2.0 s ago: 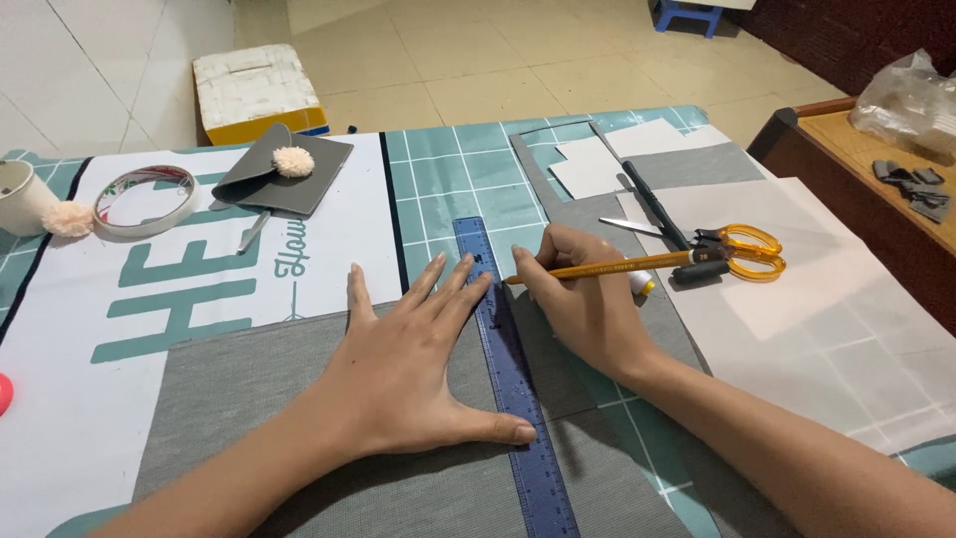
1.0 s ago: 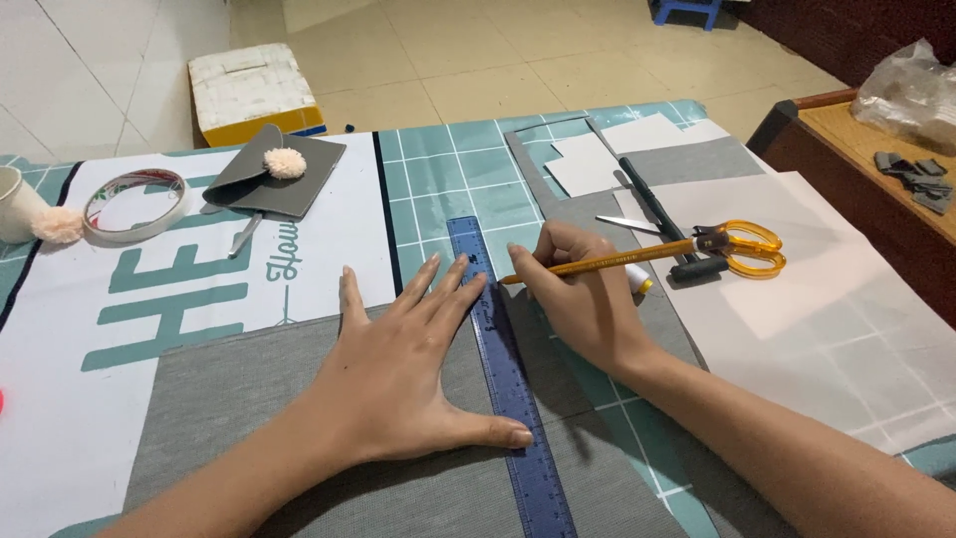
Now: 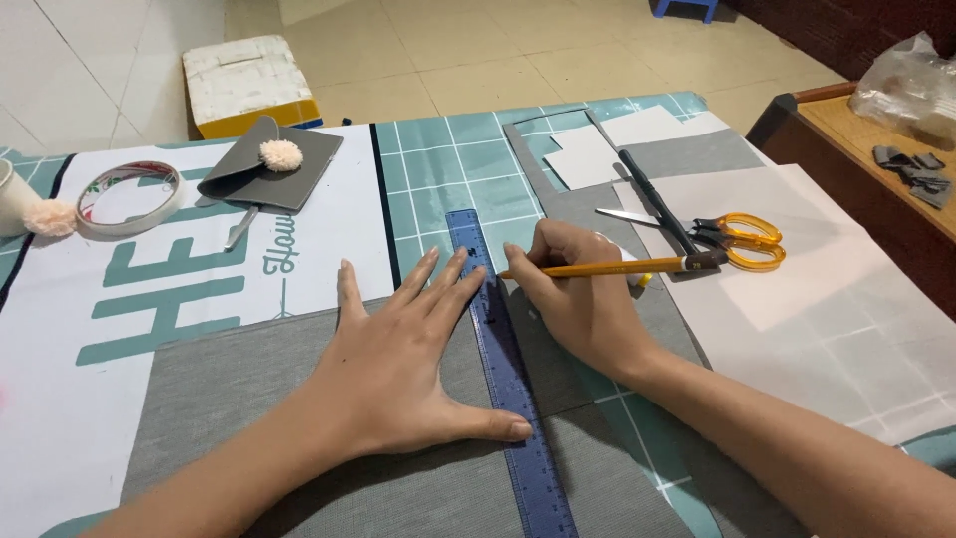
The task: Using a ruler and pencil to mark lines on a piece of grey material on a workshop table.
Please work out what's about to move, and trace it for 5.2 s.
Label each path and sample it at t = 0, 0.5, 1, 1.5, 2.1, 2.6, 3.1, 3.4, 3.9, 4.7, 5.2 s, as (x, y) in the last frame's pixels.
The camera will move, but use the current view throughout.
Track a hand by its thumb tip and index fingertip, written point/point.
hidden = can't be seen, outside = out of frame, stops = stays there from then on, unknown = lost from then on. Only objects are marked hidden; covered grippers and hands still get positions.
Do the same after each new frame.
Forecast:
orange wooden pencil: (612, 267) (680, 361) (709, 383) (712, 350) (704, 332) (701, 329) (712, 323) (713, 321) (713, 321) (703, 325) (708, 344)
blue plastic ruler: (505, 365) (503, 366) (505, 367) (503, 388) (507, 402) stops
left hand: (530, 430)/(484, 265) (529, 429)/(485, 264) (530, 431)/(483, 266) (534, 475)/(481, 288) (511, 407)/(482, 281) (520, 417)/(485, 277) (523, 433)/(482, 276) (521, 432)/(480, 275) (519, 427)/(479, 275) stops
right hand: (502, 248)/(537, 283) (537, 333)/(589, 370) (559, 373)/(614, 406) (572, 348)/(613, 389) (567, 330)/(609, 367) (568, 326)/(622, 359) (579, 313)/(628, 349) (584, 306)/(635, 340) (588, 306)/(636, 336) (570, 314)/(614, 351) (556, 324)/(601, 369)

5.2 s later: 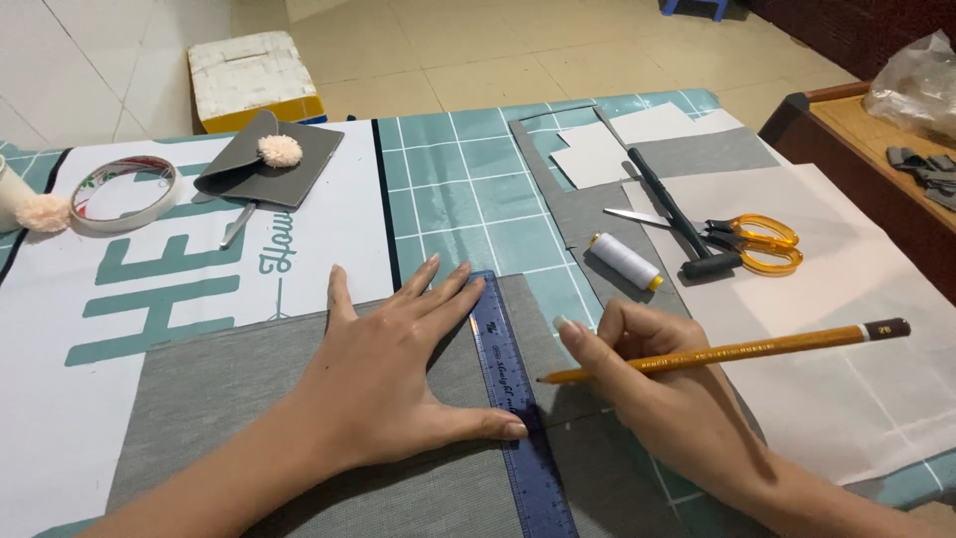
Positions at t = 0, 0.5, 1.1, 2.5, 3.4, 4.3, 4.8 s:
orange wooden pencil: (723, 353) (669, 280) (630, 258) (686, 338) (739, 404) stops
right hand: (563, 329)/(609, 377) (563, 263)/(536, 246) (542, 261)/(528, 268) (573, 329)/(555, 366) (617, 391)/(583, 427) (614, 394)/(590, 436) (609, 390)/(582, 428)

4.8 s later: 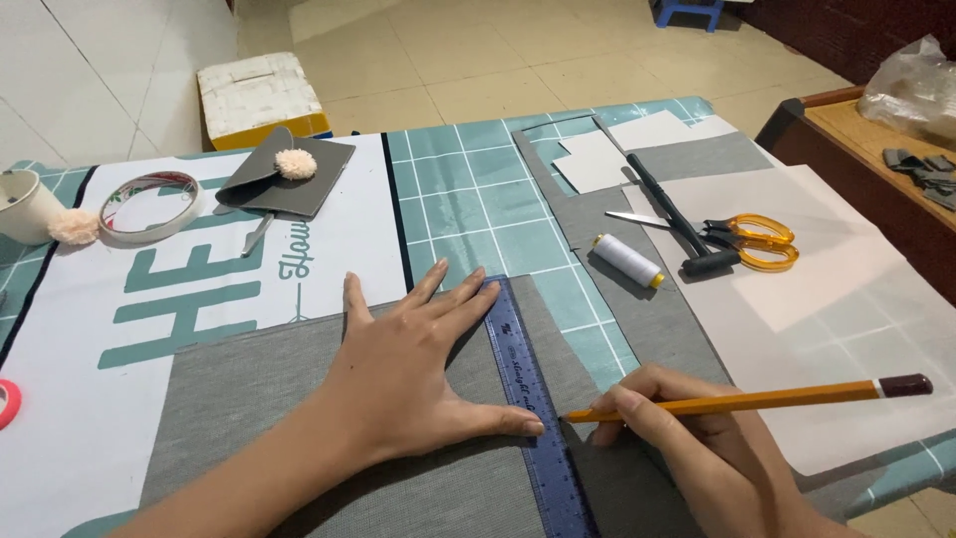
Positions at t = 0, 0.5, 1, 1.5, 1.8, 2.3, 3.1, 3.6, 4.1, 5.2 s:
orange wooden pencil: (745, 400) (745, 395) (739, 390) (740, 387) (744, 386) (738, 386) (630, 249) (626, 261) (655, 306) (632, 259)
right hand: (616, 386)/(591, 424) (615, 384)/(590, 425) (623, 382)/(588, 411) (624, 383)/(592, 416) (626, 383)/(593, 414) (622, 383)/(590, 414) (551, 263)/(533, 282) (547, 262)/(528, 276) (564, 306)/(549, 338) (550, 269)/(533, 295)

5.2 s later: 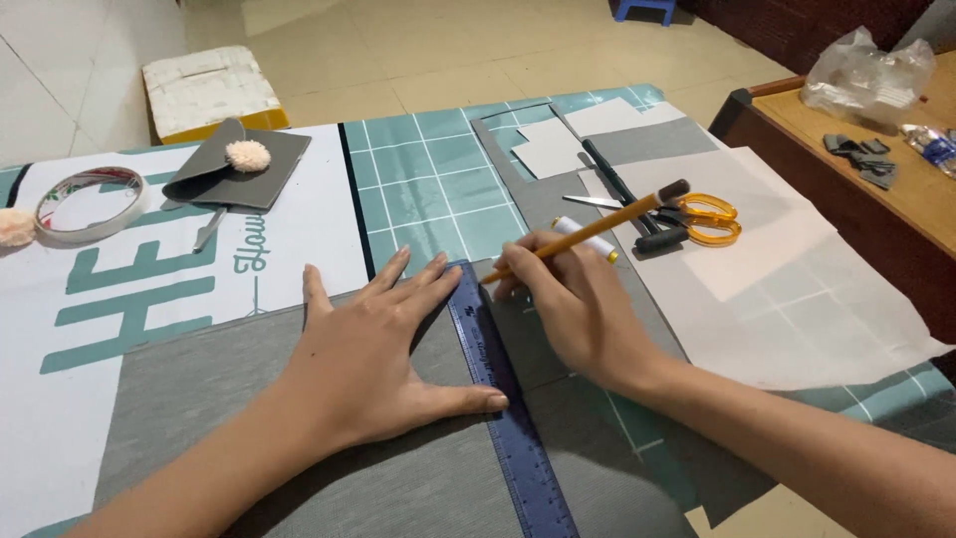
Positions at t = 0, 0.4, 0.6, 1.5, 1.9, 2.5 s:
orange wooden pencil: (584, 235) (593, 221) (659, 131) (579, 222) (574, 225) (563, 244)
blue plastic ruler: (503, 398) (505, 399) (503, 395) (501, 389) (498, 390) (410, 404)
left hand: (506, 403)/(461, 268) (506, 402)/(461, 266) (507, 402)/(459, 266) (509, 401)/(462, 265) (507, 401)/(461, 266) (419, 431)/(407, 277)
right hand: (507, 248)/(493, 275) (514, 225)/(493, 246) (555, 145)/(525, 160) (503, 216)/(487, 227) (501, 214)/(484, 223) (499, 215)/(478, 225)

